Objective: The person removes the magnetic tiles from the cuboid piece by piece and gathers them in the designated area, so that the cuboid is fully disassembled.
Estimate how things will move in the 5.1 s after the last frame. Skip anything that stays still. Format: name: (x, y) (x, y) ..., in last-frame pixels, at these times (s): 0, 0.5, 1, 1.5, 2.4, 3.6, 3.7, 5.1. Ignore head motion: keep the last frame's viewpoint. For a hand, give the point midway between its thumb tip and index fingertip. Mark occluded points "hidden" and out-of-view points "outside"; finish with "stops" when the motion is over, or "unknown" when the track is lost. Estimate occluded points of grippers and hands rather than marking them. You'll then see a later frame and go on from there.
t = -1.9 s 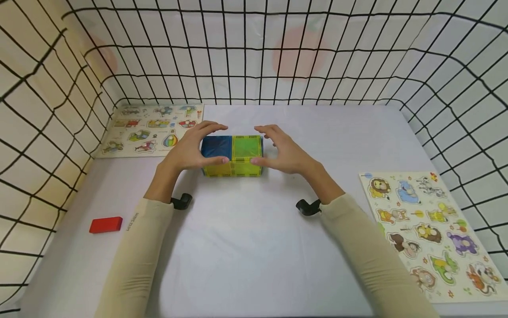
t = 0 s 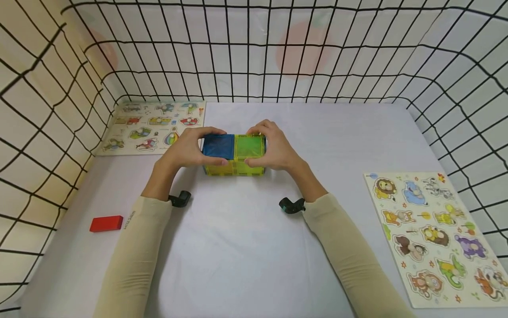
yellow square magnetic tile: (249, 146) (250, 145) (253, 144) (265, 135) (284, 119) (277, 119) stops
right hand: (250, 148) (251, 147) (254, 146) (266, 135) (291, 114) (285, 115) (284, 115) (278, 129)

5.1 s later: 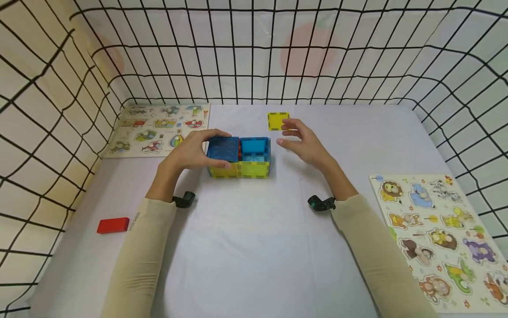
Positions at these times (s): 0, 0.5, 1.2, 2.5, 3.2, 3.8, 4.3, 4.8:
light blue patterned magnetic tile: (270, 155) (270, 155) (270, 155) (273, 157) (274, 152) (279, 149) (293, 136) (303, 123)
right hand: (283, 131) (280, 141) (275, 150) (276, 156) (276, 154) (280, 150) (295, 137) (305, 126)

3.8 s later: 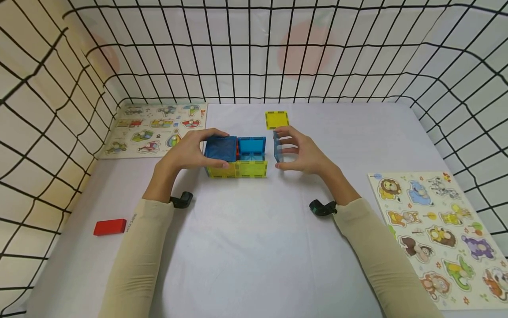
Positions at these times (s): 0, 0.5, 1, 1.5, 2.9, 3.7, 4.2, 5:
light blue patterned magnetic tile: (278, 148) (292, 134) (302, 122) (305, 121) stops
right hand: (279, 149) (293, 136) (304, 125) (307, 123) (309, 116) (287, 132) (276, 149) (264, 162)

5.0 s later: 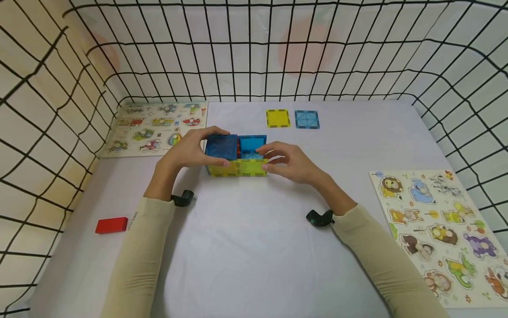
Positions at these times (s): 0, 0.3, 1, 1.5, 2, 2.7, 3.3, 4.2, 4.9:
yellow square magnetic tile: (252, 167) (252, 167) (252, 166) (258, 162) (266, 154) (312, 118) (336, 114) (338, 121) (335, 120)
right hand: (264, 160) (262, 162) (258, 164) (263, 157) (272, 146) (316, 113) (341, 110) (347, 116) (345, 118)

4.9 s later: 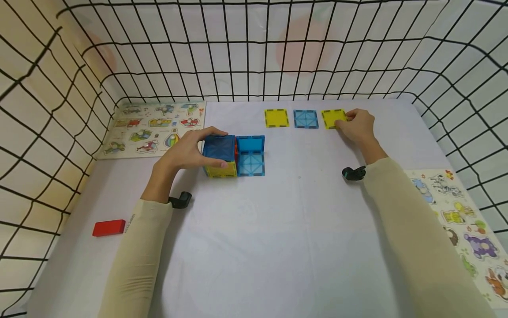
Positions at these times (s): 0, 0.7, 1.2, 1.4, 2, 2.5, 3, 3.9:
light blue patterned magnetic tile: (252, 164) (252, 164) (250, 169) (250, 170) (245, 172) stops
right hand: (345, 117) (338, 113) (306, 123) (295, 128) (271, 139) (267, 142) (258, 142) (253, 143)

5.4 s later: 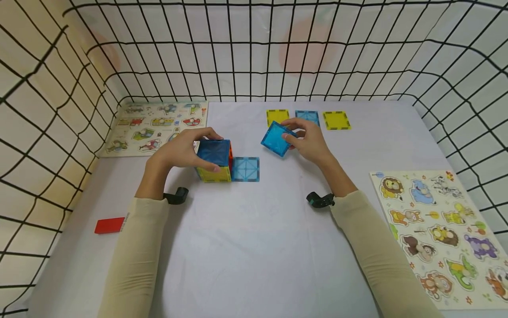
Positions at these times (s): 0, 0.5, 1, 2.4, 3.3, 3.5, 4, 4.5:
right hand: (285, 130) (290, 131) (289, 137) (275, 139) (252, 161) (249, 164) (246, 171) (246, 172)

